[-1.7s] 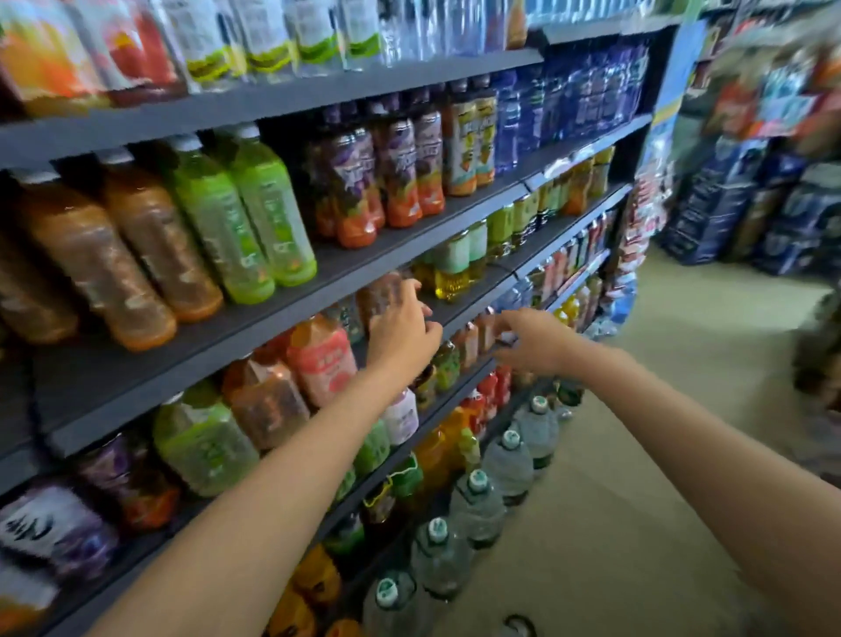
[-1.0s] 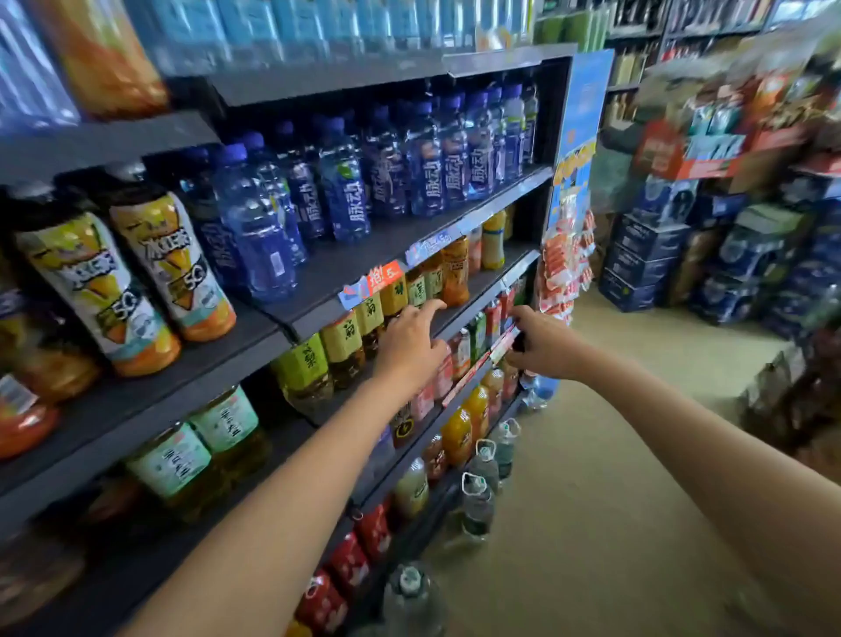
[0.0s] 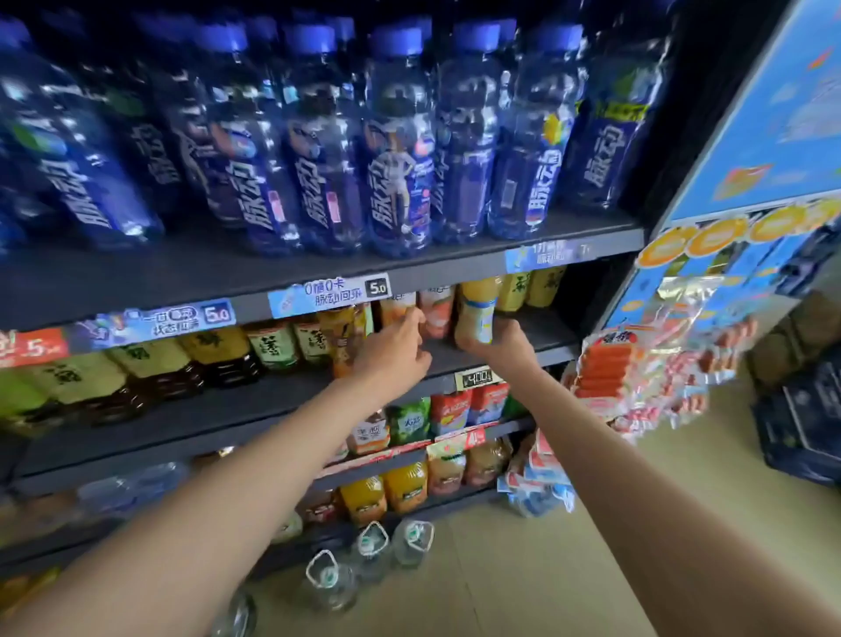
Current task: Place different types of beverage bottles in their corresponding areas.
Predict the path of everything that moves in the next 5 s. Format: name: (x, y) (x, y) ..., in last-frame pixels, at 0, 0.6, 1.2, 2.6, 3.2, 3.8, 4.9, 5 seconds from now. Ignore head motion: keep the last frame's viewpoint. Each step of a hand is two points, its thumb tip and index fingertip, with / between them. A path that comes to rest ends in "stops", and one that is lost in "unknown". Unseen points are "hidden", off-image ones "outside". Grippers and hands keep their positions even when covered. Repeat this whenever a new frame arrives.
white-capped lemon drink bottle: (477, 313) (477, 322) (334, 319) hidden hidden hidden hidden hidden
left hand: (422, 347)/(420, 322) (434, 358)/(421, 332) (365, 353)/(315, 315) unknown
right hand: (442, 331)/(482, 335) (460, 290)/(490, 275) (265, 325)/(340, 271) unknown

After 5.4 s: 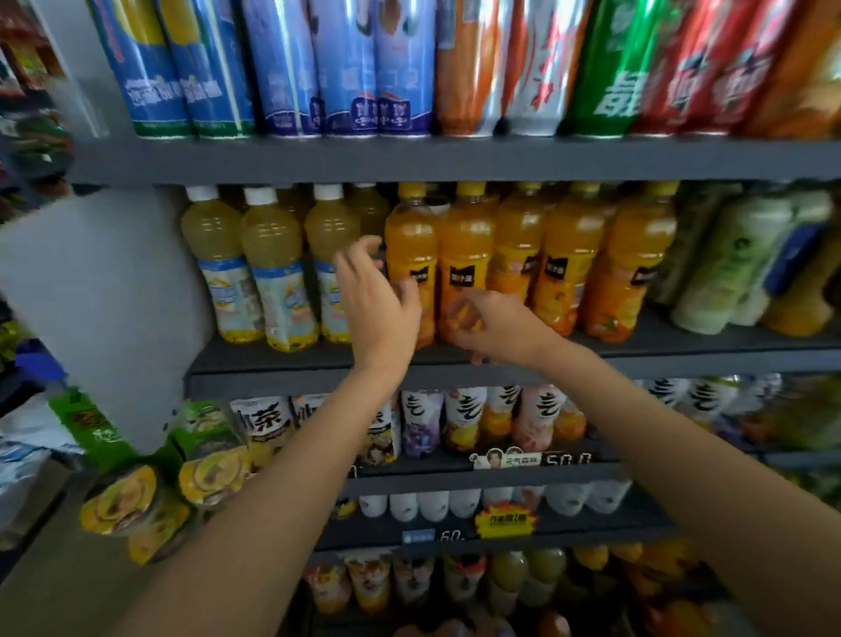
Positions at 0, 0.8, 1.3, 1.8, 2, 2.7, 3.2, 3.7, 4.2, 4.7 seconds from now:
left hand: (398, 275)/(377, 243) outside outside outside outside outside outside outside outside outside
right hand: (449, 333)/(449, 316) outside outside outside outside outside outside outside outside outside

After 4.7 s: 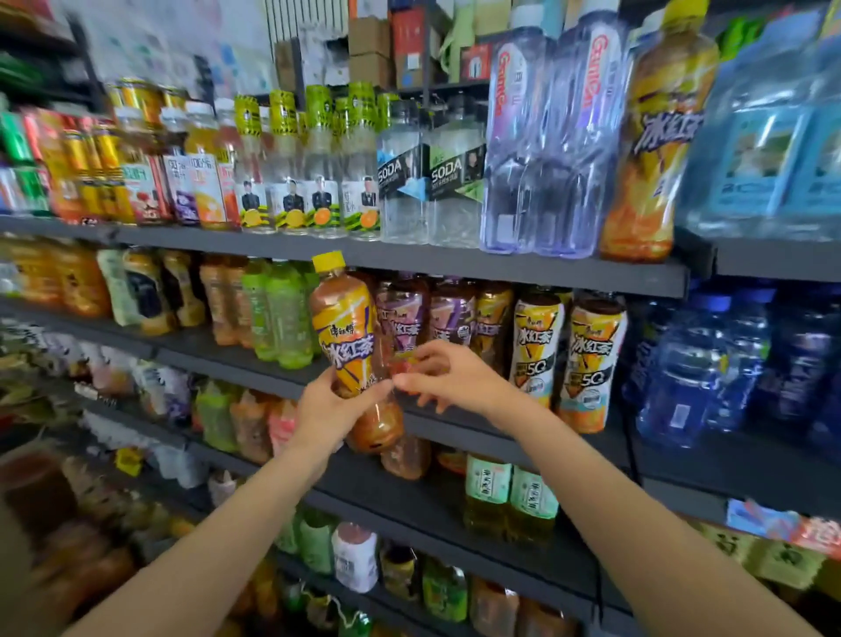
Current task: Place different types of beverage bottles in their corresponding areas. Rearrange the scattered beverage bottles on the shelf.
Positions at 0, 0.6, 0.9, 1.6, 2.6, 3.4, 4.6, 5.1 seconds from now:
yellow-capped iced tea bottle: (355, 355) (454, 342) (482, 351) (480, 348) (447, 357) (447, 357) hidden hidden
yellow-capped iced tea bottle: (657, 138) (657, 138) (657, 138) (657, 138) (657, 138) (644, 143) (481, 350) (486, 348)
left hand: (392, 380)/(372, 370) (453, 389)/(445, 351) (457, 356)/(434, 346) (458, 361)/(427, 353) (482, 287)/(484, 295) (460, 292)/(474, 274) (448, 363)/(421, 353) (446, 366)/(422, 353)
right hand: (392, 377)/(407, 357) (425, 355)/(476, 326) (456, 352)/(509, 349) (464, 352)/(510, 347) (504, 251)/(513, 270) (554, 221)/(607, 196) (446, 374)/(502, 362) (456, 374)/(515, 357)

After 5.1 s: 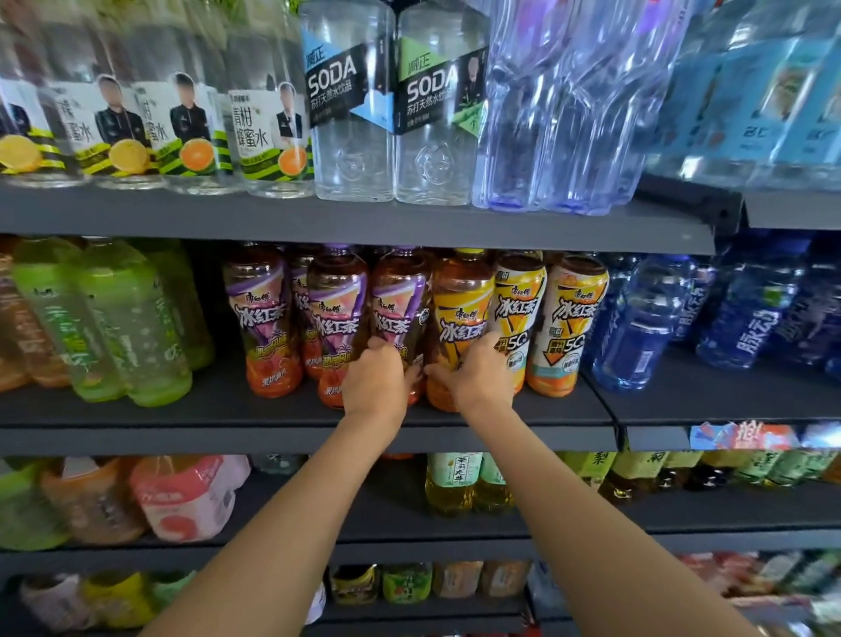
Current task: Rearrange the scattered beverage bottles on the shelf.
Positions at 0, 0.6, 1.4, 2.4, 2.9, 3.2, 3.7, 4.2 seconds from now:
left hand: (415, 359)/(377, 347) (322, 387)/(312, 368) outside outside outside outside outside outside
right hand: (427, 366)/(489, 332) (382, 355)/(393, 336) outside outside outside outside outside outside

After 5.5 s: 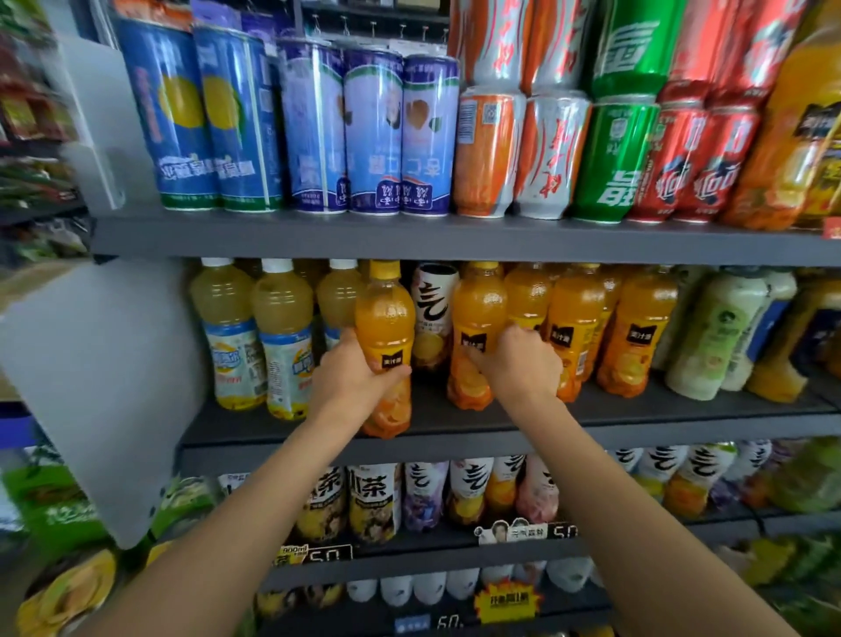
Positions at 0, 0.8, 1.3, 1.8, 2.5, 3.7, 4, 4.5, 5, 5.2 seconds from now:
orange juice bottle: (385, 348) (371, 349) (373, 352) (394, 342) (548, 397) stops
black-capped bottle with white label: (432, 315) (432, 315) (430, 335) (466, 359) (536, 500) (674, 491) (670, 483) (654, 476) (678, 478) (678, 478)
left hand: (408, 361)/(364, 338) (393, 372)/(363, 334) (397, 374)/(362, 338) (414, 354)/(370, 337) (547, 549)/(518, 488) (607, 514)/(595, 479) (609, 502)/(597, 461) (610, 509)/(599, 461) (647, 488)/(655, 470) (642, 432)/(644, 408)
right hand: (468, 341)/(502, 347) (421, 297)/(415, 243) (408, 336)/(448, 292) (444, 357)/(482, 295) (525, 501)/(537, 440) (655, 501)/(675, 468) (646, 488)/(665, 457) (623, 470)/(647, 441) (660, 485)/(652, 481) (666, 410)/(668, 413)

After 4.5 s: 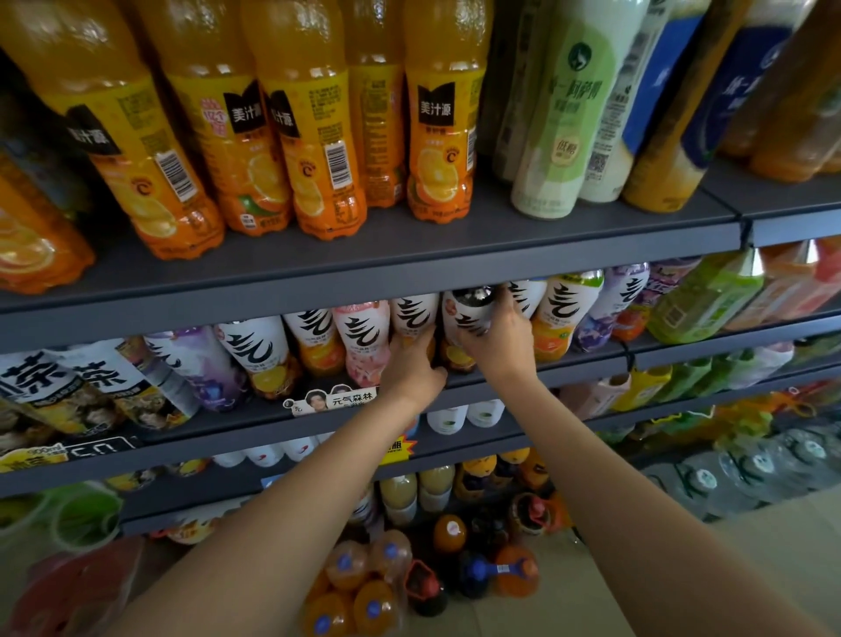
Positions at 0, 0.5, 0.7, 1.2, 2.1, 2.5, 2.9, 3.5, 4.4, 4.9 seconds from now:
orange juice bottle: (24, 217) (24, 217) (24, 217) outside outside outside outside (56, 110) (368, 95) (262, 78)
orange juice bottle: (118, 125) (118, 125) (118, 125) (118, 125) (137, 121) (150, 125) (135, 123) (14, 59) (93, 107) (103, 111)
left hand: (437, 366)/(435, 312) (444, 343)/(465, 318) (404, 268)/(419, 231) (14, 183)/outside outside outside outside (164, 206)/(143, 145) (129, 162)/(43, 89) outside
right hand: (454, 321)/(493, 281) (483, 336)/(481, 331) (464, 232)/(466, 236) (116, 159)/(190, 135) (104, 181)/(177, 196) (109, 196)/(200, 173) (106, 187)/(206, 169) (58, 133)/(173, 95) (353, 122)/(433, 98) outside

